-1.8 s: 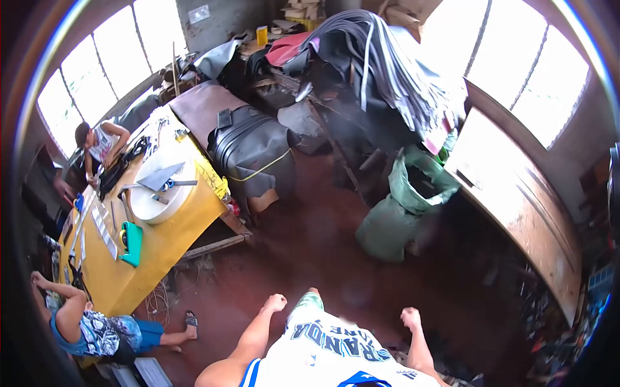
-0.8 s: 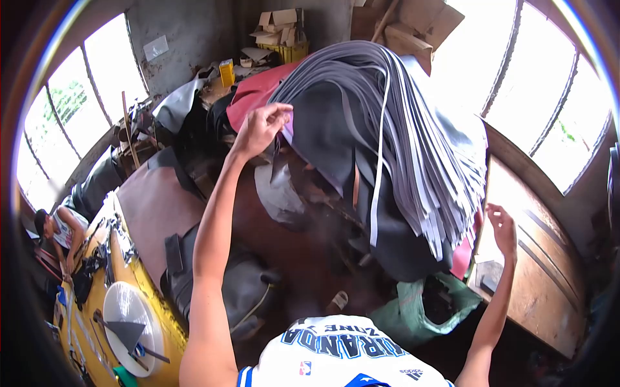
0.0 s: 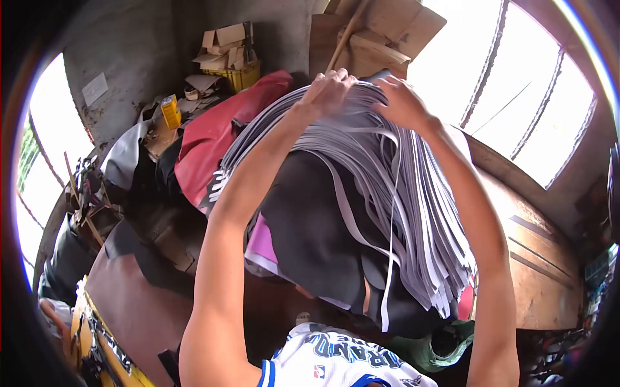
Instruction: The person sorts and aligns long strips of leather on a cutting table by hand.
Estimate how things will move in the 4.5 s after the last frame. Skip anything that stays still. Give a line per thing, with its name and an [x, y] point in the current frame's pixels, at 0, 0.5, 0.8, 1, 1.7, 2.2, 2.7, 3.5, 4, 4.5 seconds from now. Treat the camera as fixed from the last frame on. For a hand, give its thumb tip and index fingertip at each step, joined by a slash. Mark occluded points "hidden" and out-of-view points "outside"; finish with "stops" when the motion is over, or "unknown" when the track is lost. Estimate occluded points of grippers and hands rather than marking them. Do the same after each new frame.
large bundle of grey leather strips: [360, 95] [358, 98] [362, 98] [362, 104] [361, 99] [358, 107] [355, 99] [353, 101] [395, 97] [432, 96]
left hand: [346, 100]/[353, 81] [353, 107]/[351, 84] [351, 112]/[351, 90] [349, 118]/[351, 95] [343, 116]/[349, 102] [340, 124]/[351, 104] [341, 111]/[353, 94] [336, 115]/[350, 103] unknown
right hand: [373, 106]/[375, 84] [369, 115]/[374, 87] [369, 116]/[375, 94] [370, 118]/[372, 96] [358, 117]/[370, 102] [366, 123]/[367, 100] [368, 116]/[367, 100] [359, 125]/[366, 92] unknown

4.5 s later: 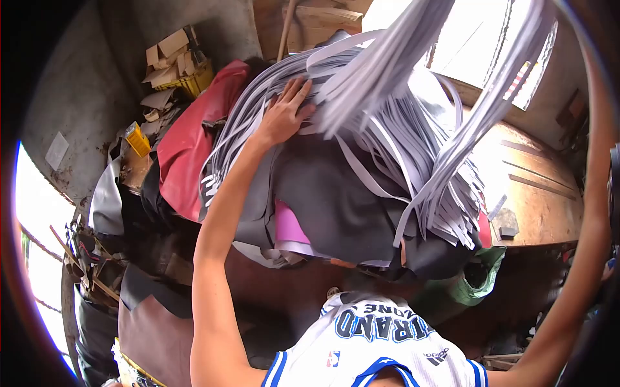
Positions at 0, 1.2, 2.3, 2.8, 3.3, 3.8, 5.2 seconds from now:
large bundle of grey leather strips: [417, 29] hidden outside hidden hidden hidden hidden

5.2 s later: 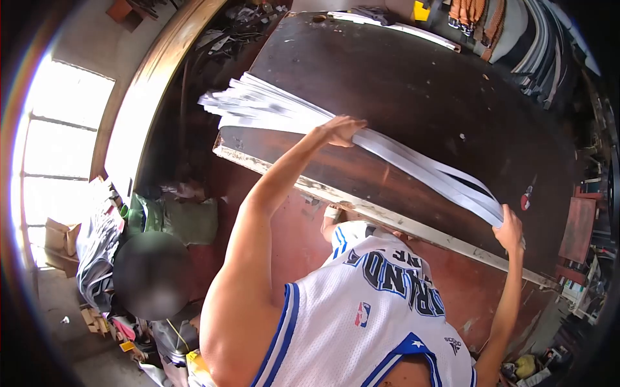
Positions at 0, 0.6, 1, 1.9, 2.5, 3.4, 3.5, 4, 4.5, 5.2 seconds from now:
large bundle of grey leather strips: [360, 137] [505, 199] [523, 200] [463, 172] [428, 147] [428, 147] [428, 147] [428, 147] [428, 147] [512, 181]
single grey leather strip: hidden hidden hidden hidden [415, 156] [399, 207] [396, 205] [408, 213] [434, 225] [421, 218]
left hand: [351, 145]/[362, 129] [386, 157]/[401, 138] [405, 169]/[424, 141] [446, 174]/[450, 157] [371, 141]/[370, 134] [253, 144]/[252, 142] [239, 137]/[242, 132] [336, 172]/[340, 161] [343, 180]/[346, 172] [459, 184]/[474, 167]
right hand: [497, 226]/[503, 206] [526, 235]/[529, 221] [525, 239]/[531, 226] [464, 176]/[466, 168] [513, 192]/[516, 199] [537, 254]/[538, 263] [539, 254]/[541, 260] [496, 245]/[501, 235] [503, 253]/[509, 248] [482, 197]/[493, 183]

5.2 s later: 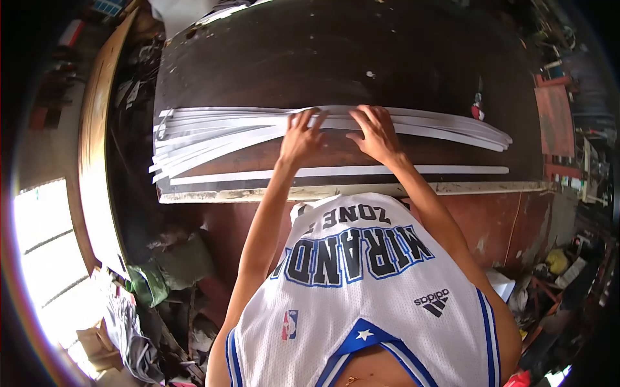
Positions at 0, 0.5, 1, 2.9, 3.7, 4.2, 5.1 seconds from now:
large bundle of grey leather strips: [334, 118] [329, 120] [268, 133] [472, 325] stops

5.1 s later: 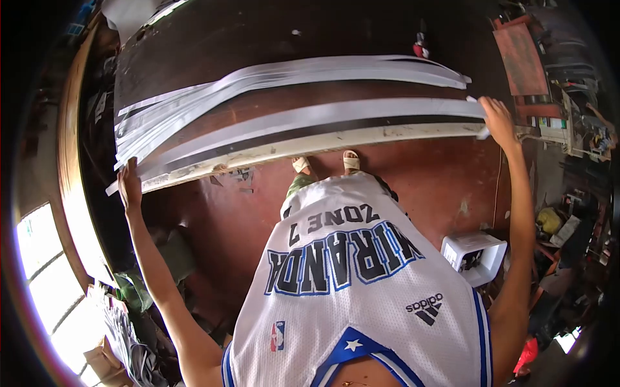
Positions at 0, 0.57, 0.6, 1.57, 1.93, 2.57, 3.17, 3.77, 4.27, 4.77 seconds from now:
small bunch of grey leather strips: [300, 116] [322, 131] [323, 131] [316, 148] [317, 148] [318, 148] [321, 146] [321, 148] [323, 147] [343, 149]
left hand: [130, 174]/[133, 159] [157, 169]/[160, 162] [157, 169]/[160, 163] [250, 165]/[251, 153] [256, 164]/[256, 150] [252, 164]/[252, 151] [250, 164]/[250, 152] [251, 163]/[251, 152] [249, 164]/[249, 152] [247, 167]/[248, 155]
right hand: [487, 113]/[481, 101] [484, 128]/[479, 116] [484, 128]/[479, 116] [398, 146]/[400, 134] [404, 143]/[404, 132] [400, 143]/[401, 131] [398, 139]/[400, 130] [399, 147]/[401, 134] [408, 147]/[411, 133] [431, 151]/[433, 138]

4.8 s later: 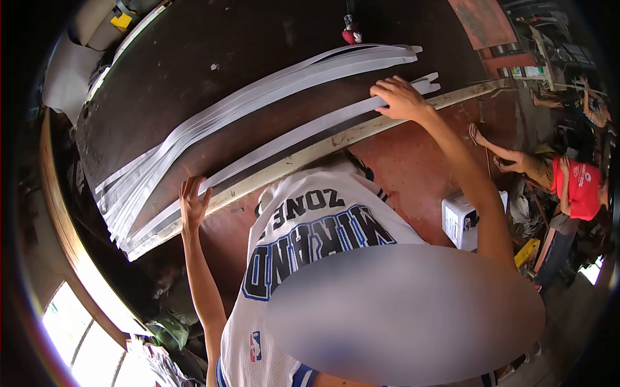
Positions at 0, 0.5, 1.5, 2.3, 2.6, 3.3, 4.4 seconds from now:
small bunch of grey leather strips: [286, 140] [285, 142] [261, 156] [221, 184] [221, 184] [239, 187] [233, 167]
red-handled knife: [351, 27] [351, 27] [334, 29] [182, 106] [118, 151] [96, 128] [96, 128]
left hand: [208, 189]/[204, 179] [205, 192]/[201, 181] [201, 196]/[196, 185] [203, 140]/[180, 129] [137, 166]/[126, 162] [138, 180]/[133, 171] [144, 235]/[139, 228]
right hand: [379, 109]/[376, 95] [408, 102]/[405, 90] [341, 35]/[361, 40] [195, 134]/[199, 130] [204, 168]/[205, 159] [286, 168]/[278, 155] [293, 143]/[274, 133]

